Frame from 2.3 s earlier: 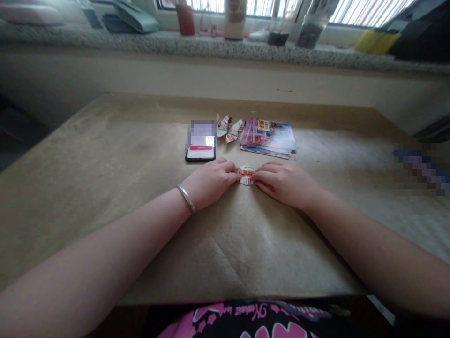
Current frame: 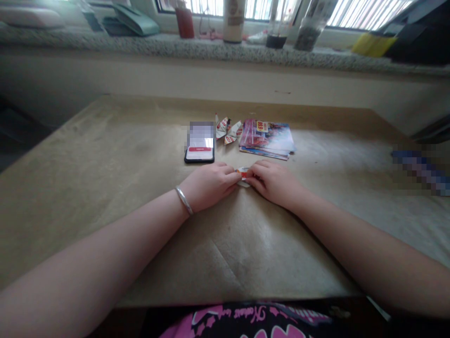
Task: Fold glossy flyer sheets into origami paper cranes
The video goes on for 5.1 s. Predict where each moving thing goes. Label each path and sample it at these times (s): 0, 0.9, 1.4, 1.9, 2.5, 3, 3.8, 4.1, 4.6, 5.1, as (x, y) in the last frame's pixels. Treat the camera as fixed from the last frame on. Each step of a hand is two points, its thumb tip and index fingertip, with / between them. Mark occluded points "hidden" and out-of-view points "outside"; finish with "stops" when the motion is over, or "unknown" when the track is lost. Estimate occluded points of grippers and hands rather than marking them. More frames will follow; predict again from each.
left hand: (238, 184)/(237, 182) (235, 185)/(242, 182) (235, 185)/(242, 183) (236, 184)/(242, 182) (236, 184)/(244, 182) (237, 183)/(243, 184) (228, 182)/(233, 187) (228, 183)/(230, 187) (235, 186)/(245, 184) (235, 186)/(244, 183)
right hand: (246, 179)/(248, 181) (251, 180)/(249, 182) (250, 181)/(247, 182) (251, 179)/(248, 181) (253, 182)/(247, 184) (255, 183)/(249, 184) (265, 184)/(256, 187) (268, 183)/(260, 188) (266, 181)/(258, 186) (261, 177)/(250, 175)

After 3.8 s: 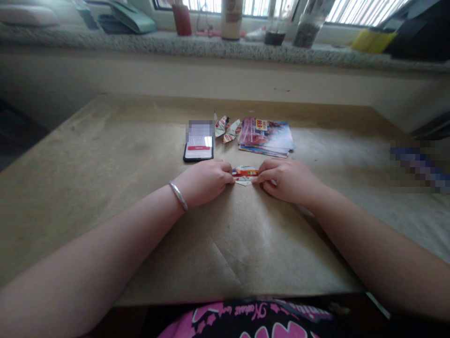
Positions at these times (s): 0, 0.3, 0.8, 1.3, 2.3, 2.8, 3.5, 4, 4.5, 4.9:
left hand: (227, 180)/(232, 185) (227, 181)/(230, 185) (234, 184)/(245, 182) (234, 184)/(243, 181) (242, 191)/(244, 178) (238, 180)/(241, 180) (235, 180)/(239, 181) (234, 181)/(233, 182) (237, 181)/(235, 180) (238, 181)/(234, 181)
right hand: (264, 182)/(255, 185) (267, 181)/(259, 186) (266, 178)/(257, 185) (261, 175)/(249, 173) (252, 182)/(244, 178) (249, 183)/(245, 182) (247, 184)/(241, 182) (246, 185)/(241, 181) (244, 184)/(243, 183) (245, 183)/(245, 183)

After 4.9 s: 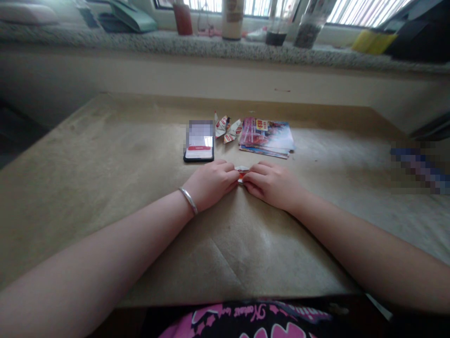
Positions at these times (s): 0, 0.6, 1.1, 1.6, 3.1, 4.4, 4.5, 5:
left hand: (239, 182)/(234, 182) (237, 180)/(233, 181) (237, 182)/(240, 183) (237, 182)/(238, 183) (239, 185)/(242, 181) (237, 186)/(244, 182) (237, 186)/(244, 183) (235, 186)/(248, 182)
right hand: (246, 184)/(246, 183) (246, 182)/(248, 183) (252, 178)/(249, 180) (252, 180)/(246, 180) (252, 179)/(249, 180) (254, 180)/(252, 182) stops

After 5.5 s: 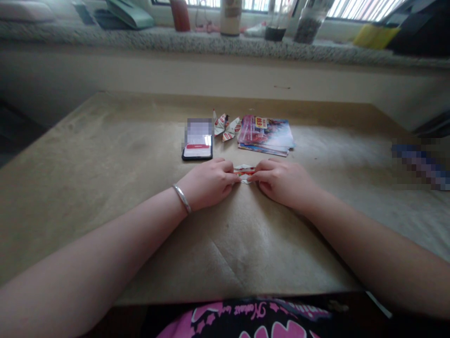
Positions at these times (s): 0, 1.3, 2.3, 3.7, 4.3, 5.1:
left hand: (232, 183)/(239, 183) (229, 179)/(233, 183) (237, 183)/(237, 171) (232, 176)/(237, 177) stops
right hand: (258, 180)/(251, 182) (264, 176)/(258, 183) (251, 181)/(249, 171) (246, 177)/(248, 177) (246, 180)/(244, 182) (249, 182)/(248, 181)

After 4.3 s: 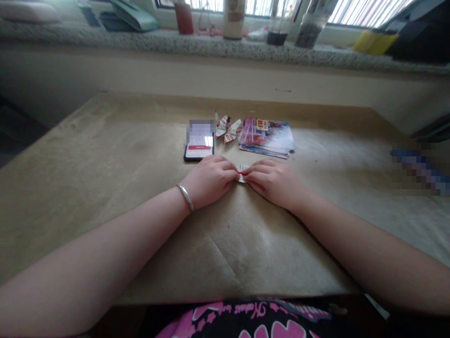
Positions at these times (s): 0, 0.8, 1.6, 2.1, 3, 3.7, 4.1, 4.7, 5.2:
right hand: (247, 182)/(245, 183) (249, 183)/(249, 182) (244, 183)/(244, 184) (246, 175)/(246, 179) (249, 179)/(247, 180) (249, 178)/(246, 180) (248, 179)/(246, 180) (250, 180)/(246, 182) (256, 180)/(251, 183)

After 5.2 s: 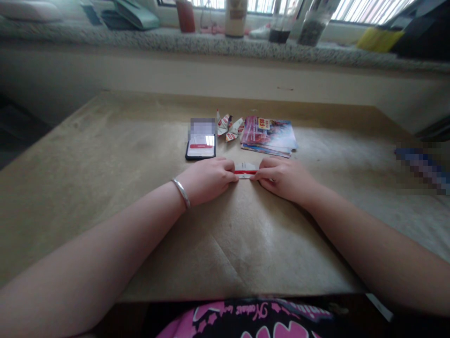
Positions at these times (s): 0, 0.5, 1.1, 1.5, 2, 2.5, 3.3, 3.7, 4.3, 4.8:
left hand: (230, 181)/(236, 183) (229, 180)/(234, 184) (231, 183)/(230, 185) (236, 183)/(238, 180) (236, 180)/(240, 177) (240, 186)/(245, 176) (236, 178)/(241, 173) (237, 177)/(233, 177) stops
right hand: (258, 178)/(253, 182) (264, 179)/(257, 183) (264, 179)/(259, 182) (261, 177)/(256, 179) (261, 172)/(250, 172) (258, 176)/(249, 177) (251, 183)/(247, 181) (247, 183)/(244, 180) (246, 181)/(245, 181) (245, 178)/(245, 180)

